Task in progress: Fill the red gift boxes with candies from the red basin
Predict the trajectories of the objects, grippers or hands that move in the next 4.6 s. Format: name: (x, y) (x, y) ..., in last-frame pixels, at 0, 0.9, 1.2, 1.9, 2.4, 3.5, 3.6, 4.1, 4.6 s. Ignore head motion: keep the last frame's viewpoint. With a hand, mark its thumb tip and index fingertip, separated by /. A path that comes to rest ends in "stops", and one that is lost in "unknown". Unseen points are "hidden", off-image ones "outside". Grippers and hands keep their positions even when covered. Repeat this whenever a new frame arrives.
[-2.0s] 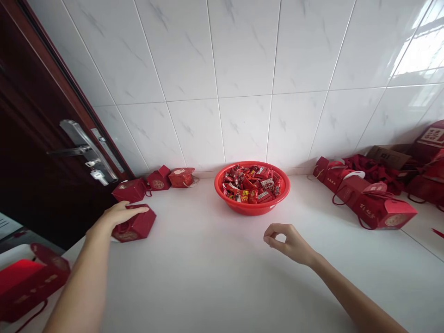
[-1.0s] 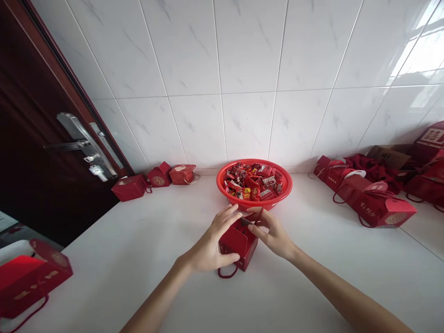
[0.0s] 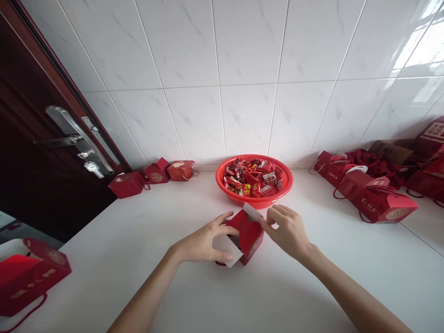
small red gift box with slotted lid and cord handles: (243, 237) (245, 235) (249, 238) (248, 238) (247, 229) (253, 231) stops
red snack packet with gold print: hidden hidden hidden hidden hidden (262, 175) (266, 173) (271, 173) (271, 172)
left hand: (234, 264)/(241, 235) (238, 260)/(229, 208) (242, 265)/(235, 212) (242, 263)/(234, 211) (237, 247)/(236, 206) (236, 176)/(244, 172) (233, 174)/(241, 170) (239, 179)/(242, 176) (242, 176)/(245, 172)
right hand: (258, 216)/(269, 229) (260, 231)/(259, 222) (266, 232)/(265, 217) (269, 236)/(268, 225) (266, 241)/(265, 231) (261, 175)/(265, 175) (266, 168)/(268, 170) (268, 162)/(268, 165) (268, 163)/(269, 165)

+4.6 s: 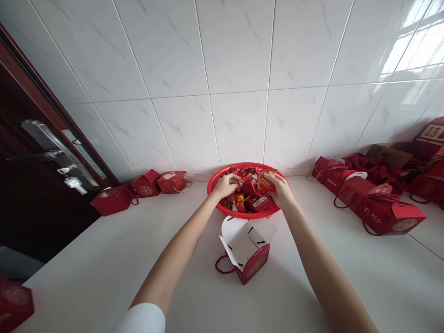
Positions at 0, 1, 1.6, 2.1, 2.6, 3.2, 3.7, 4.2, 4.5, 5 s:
red snack packet with gold print: (267, 183) (270, 179) (272, 179) (273, 177) (274, 178) (275, 178) (274, 177) (273, 180) (271, 183) (270, 183)
handful of red wrapped candies: (236, 181) (238, 170) (236, 171) (235, 172) (247, 179) (246, 177) (243, 180) (239, 184) (239, 192) (238, 193)
left hand: (237, 187)/(241, 182) (245, 164)/(246, 168) (241, 177)/(240, 176) (237, 168)/(238, 173) (245, 179)/(250, 180) (246, 182)/(251, 175) unknown
right hand: (263, 173)/(264, 176) (261, 176)/(266, 173) (262, 176)/(267, 173) (264, 175)/(269, 173) (264, 175)/(270, 173) (266, 175)/(271, 173) (265, 174)/(270, 172) (262, 178)/(266, 175) (260, 183)/(262, 177) (259, 185)/(260, 179)

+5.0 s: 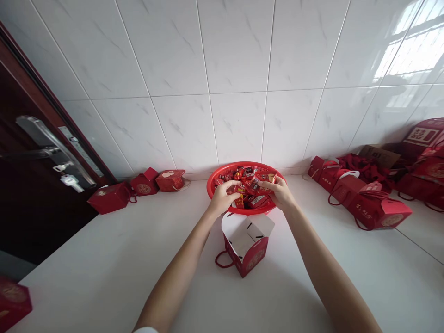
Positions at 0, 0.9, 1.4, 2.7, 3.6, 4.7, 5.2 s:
small red gift box with slotted lid and cord handles: (247, 245) (247, 245) (247, 246) (246, 246) (246, 247) (247, 259) (247, 258)
red snack packet with gold print: (268, 180) (262, 183) (250, 198) (243, 192) (251, 218) (248, 258) hidden
handful of red wrapped candies: (237, 191) (243, 250) (243, 250) (243, 250) (243, 250) hidden hidden
left hand: (239, 194)/(243, 183) (243, 218)/(228, 227) (233, 246)/(228, 237) (243, 194)/(245, 188) (233, 236)/(231, 228) unknown
right hand: (257, 182)/(258, 177) (256, 196)/(252, 182) (242, 207)/(244, 204) (252, 192)/(251, 180) (255, 214)/(256, 202) (270, 259)/(266, 233) (265, 275)/(257, 252)

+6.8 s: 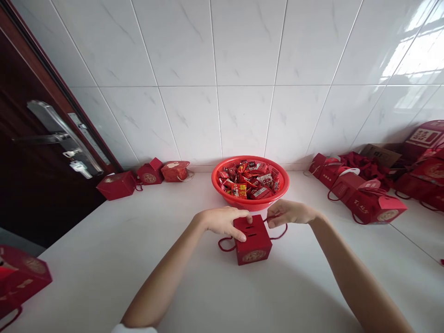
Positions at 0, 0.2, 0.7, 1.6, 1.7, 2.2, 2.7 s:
small red gift box with slotted lid and cord handles: (252, 240) (252, 239) (252, 237) (262, 221) (265, 219) (270, 221) (268, 232)
left hand: (246, 242)/(250, 226) (246, 241)/(252, 225) (254, 222)/(258, 204) (268, 222)/(259, 181) (269, 223)/(258, 183) (277, 236)/(270, 194) (266, 248)/(264, 227)
right hand: (267, 230)/(274, 226) (267, 222)/(274, 221) (259, 222)/(262, 222) (263, 194)/(268, 202) (266, 193)/(270, 200) (268, 191)/(274, 197) (264, 212)/(270, 212)

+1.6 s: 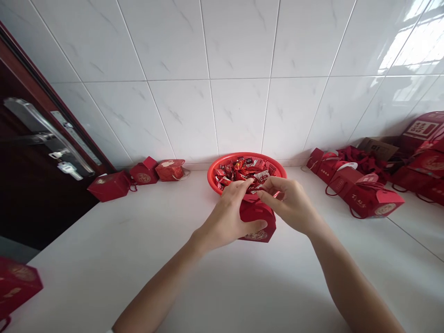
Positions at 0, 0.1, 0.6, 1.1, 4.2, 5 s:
small red gift box with slotted lid and cord handles: (257, 221) (261, 219) (266, 222) (264, 232) (400, 220) (398, 221)
left hand: (265, 221)/(255, 179) (265, 221)/(254, 181) (273, 235)/(267, 192) (263, 247)/(261, 225) (237, 224)/(231, 230) unknown
right hand: (259, 193)/(264, 200) (262, 191)/(267, 199) (264, 189)/(270, 195) (261, 211)/(267, 210) (404, 193)/(408, 194) (281, 209)/(287, 220)

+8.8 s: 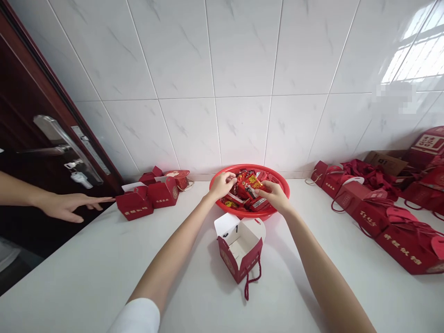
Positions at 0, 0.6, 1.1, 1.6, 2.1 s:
bunch of red and yellow wrapped candies: (258, 188) (270, 180) stops
bunch of red wrapped candies: (234, 179) (243, 189) (234, 194) (241, 190) (239, 181)
left hand: (237, 180)/(239, 178) (241, 192)/(248, 188) (237, 204)/(234, 198) (245, 199)/(241, 197) (246, 184)/(245, 180)
right hand: (254, 189)/(255, 189) (263, 182)/(264, 178) stops

